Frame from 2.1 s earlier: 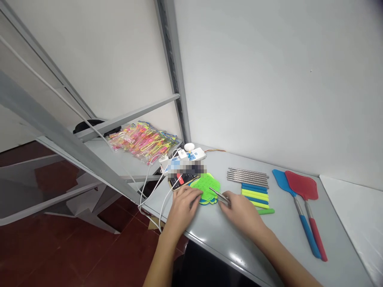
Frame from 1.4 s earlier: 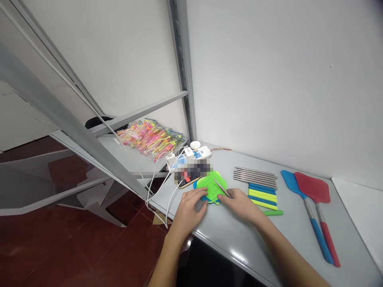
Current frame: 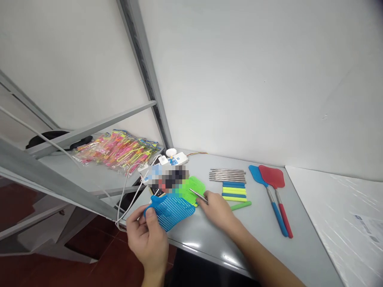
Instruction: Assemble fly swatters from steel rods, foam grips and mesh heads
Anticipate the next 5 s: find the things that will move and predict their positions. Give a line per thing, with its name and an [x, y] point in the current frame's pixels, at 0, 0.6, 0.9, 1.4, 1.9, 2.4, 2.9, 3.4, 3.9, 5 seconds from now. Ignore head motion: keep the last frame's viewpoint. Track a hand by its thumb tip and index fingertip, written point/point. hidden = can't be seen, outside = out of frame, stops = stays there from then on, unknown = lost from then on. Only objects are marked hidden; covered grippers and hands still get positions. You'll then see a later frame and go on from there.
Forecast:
blue mesh swatter head: [171, 211] [205, 239] [218, 214] [207, 208] [208, 210] [210, 211] [219, 210] [216, 187] [211, 181] [176, 166]
steel rod with blue grip: [206, 201] [228, 210] [250, 208] [260, 214] [266, 219] [272, 220] [282, 224] [264, 222] [257, 227] [268, 223]
left hand: [151, 209]/[147, 207] [205, 210]/[204, 204] [208, 207]/[211, 198] [208, 205]/[202, 193] [208, 207]/[201, 192] [212, 209]/[204, 194] [221, 207]/[215, 194] [217, 198]/[224, 187] [226, 190]/[233, 189] [213, 182]/[218, 188]
right hand: [198, 199]/[203, 203] [218, 214]/[225, 221] [234, 199]/[236, 209] [254, 213]/[243, 212] [256, 219]/[243, 210] [259, 221]/[252, 214] [261, 222]/[261, 219] [258, 222]/[245, 209] [256, 233]/[255, 240] [283, 238]/[288, 245]

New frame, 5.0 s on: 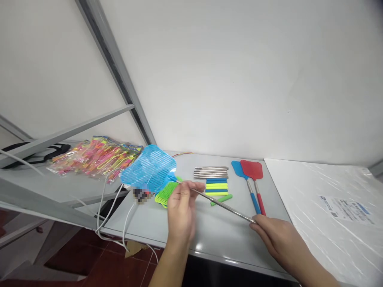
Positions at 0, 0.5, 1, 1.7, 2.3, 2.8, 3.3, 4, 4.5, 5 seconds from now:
blue mesh swatter head: [150, 169] [125, 164] [123, 160] [90, 145] [86, 137] [90, 136] [94, 126] [123, 147] [167, 159] [213, 170]
steel rod with blue grip: [236, 213] [235, 207] [248, 204] [232, 199] [225, 195] [229, 198] [215, 191] [229, 202] [242, 210] [249, 213]
left hand: [183, 181]/[190, 185] [188, 183]/[197, 188] [189, 179]/[201, 185] [202, 182]/[210, 189] [171, 171]/[180, 179] [181, 175]/[190, 184] [222, 188]/[230, 190] [196, 179]/[205, 174] [176, 170]/[187, 169] [226, 183]/[238, 187]
right hand: [254, 225]/[259, 232] [265, 223]/[272, 228] [262, 215]/[266, 218] [258, 213]/[261, 217] [278, 216]/[283, 221] [289, 224]/[288, 223] [277, 225]/[277, 227] [270, 225]/[268, 225] [263, 229]/[262, 225] [246, 216]/[251, 228]

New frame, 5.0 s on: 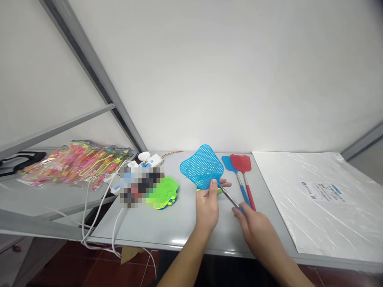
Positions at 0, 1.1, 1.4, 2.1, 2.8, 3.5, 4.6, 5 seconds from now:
blue mesh swatter head: [202, 167] [255, 165] stops
steel rod with blue grip: [236, 205] [259, 190] [257, 190] [255, 194] stops
green foam grip: [213, 194] [213, 194] [213, 194] [213, 194] [209, 199] [193, 161] [211, 204] [237, 245]
telescopic steel rod: hidden hidden hidden hidden hidden [196, 167] [186, 224] [198, 225]
left hand: [214, 179]/[226, 182] [251, 191]/[247, 191] [248, 190]/[247, 192] [246, 193]/[246, 197] [166, 206]/[168, 196] [199, 212]/[204, 210] [184, 207]/[193, 221] [193, 210]/[207, 232]
right hand: [235, 209]/[240, 219] [262, 193]/[260, 191] [257, 191]/[256, 187] [258, 189]/[258, 182] [216, 199]/[214, 199] [191, 164]/[194, 166] [199, 205]/[199, 208] [226, 244]/[231, 255]

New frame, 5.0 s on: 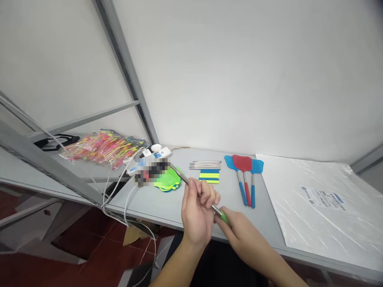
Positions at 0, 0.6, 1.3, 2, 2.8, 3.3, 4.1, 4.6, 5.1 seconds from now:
green foam grip: [225, 218] [233, 194] [173, 190] [142, 198] [166, 214] [186, 208] [181, 203] [180, 204] [187, 204]
green mesh swatter head: [168, 179] [168, 179] [168, 179] [168, 180] [199, 152] [219, 149] [225, 156] [227, 158] [226, 159]
telescopic steel rod: [194, 190] [216, 175] [165, 181] [134, 180] [182, 187] [200, 183] [201, 184] [202, 186] [204, 188]
left hand: [192, 179]/[200, 195] [222, 171]/[232, 183] [161, 175]/[174, 187] [128, 173]/[140, 177] [185, 178]/[191, 184] [204, 173]/[211, 180] [207, 174]/[212, 183] [208, 175]/[212, 186] [211, 175]/[214, 184]
right hand: [217, 218]/[220, 227] [226, 195]/[225, 201] [171, 194]/[164, 190] [175, 170]/[181, 172] [201, 156]/[201, 163] [222, 157]/[223, 166] [221, 161]/[226, 168] [216, 165]/[218, 169] [217, 166]/[220, 174]

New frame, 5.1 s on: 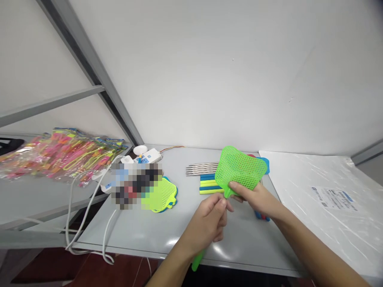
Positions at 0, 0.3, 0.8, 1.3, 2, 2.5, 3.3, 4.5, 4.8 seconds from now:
green foam grip: [198, 259] [226, 244] [222, 225] [245, 220] [275, 230] [300, 238] [275, 216] [253, 232] [247, 236]
green mesh swatter head: [239, 171] [183, 161] [173, 179] [182, 164] [130, 129] [80, 112] hidden [60, 185] [123, 176]
telescopic steel rod: [217, 218] [208, 212] [200, 215] [224, 205] [203, 180] [180, 174] [166, 166] [192, 220] [188, 217]
left hand: [224, 197]/[229, 210] [202, 189]/[208, 195] [186, 190]/[198, 195] [210, 186]/[222, 194] [208, 180]/[221, 190] [158, 163]/[179, 164] [140, 154]/[160, 162] [107, 193]/[136, 177] [146, 190]/[160, 193]
right hand: [231, 184]/[235, 193] [215, 217]/[213, 219] [215, 230]/[214, 232] [235, 219]/[231, 217] [250, 217]/[256, 230] [265, 223]/[267, 232] [271, 216]/[274, 221] [254, 232]/[253, 232] [237, 237]/[236, 237]

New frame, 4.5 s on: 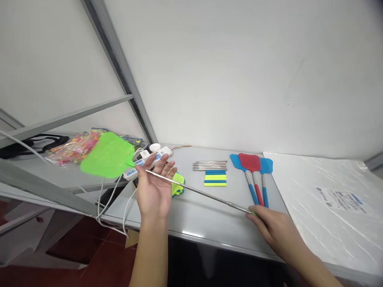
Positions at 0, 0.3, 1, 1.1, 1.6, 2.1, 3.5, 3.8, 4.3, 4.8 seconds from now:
green foam grip: [252, 220] [247, 223] [257, 209] [258, 207] [265, 198] hidden [263, 203] [263, 203] [263, 203] hidden
green mesh swatter head: [109, 155] [147, 160] [196, 176] [202, 176] [236, 153] [263, 158] [262, 162] stops
telescopic steel rod: [194, 190] [192, 193] [227, 200] [235, 198] [253, 177] [267, 174] [258, 181] hidden hidden hidden
telescopic steel rod: hidden hidden hidden hidden hidden hidden [210, 160] [205, 162] [206, 150] [242, 184]
yellow foam grip: [215, 185] [215, 185] [215, 185] [215, 185] [215, 185] [215, 185] [215, 185] [214, 186] [214, 185] [220, 200]
left hand: [136, 164]/[155, 158] [161, 170]/[171, 173] [194, 176]/[192, 170] [203, 173]/[201, 168] [238, 159]/[237, 158] [241, 183]/[245, 184] [214, 189]/[218, 189] [207, 195]/[210, 195] [206, 193]/[208, 191] [218, 204]/[215, 199]
right hand: [250, 215]/[250, 218] [235, 219]/[235, 221] [237, 211]/[240, 222] [243, 210]/[245, 220] [262, 196]/[259, 190] [269, 181]/[270, 177] [226, 170]/[226, 174] [206, 160]/[206, 162] [207, 152]/[208, 150] [242, 184]/[243, 182]

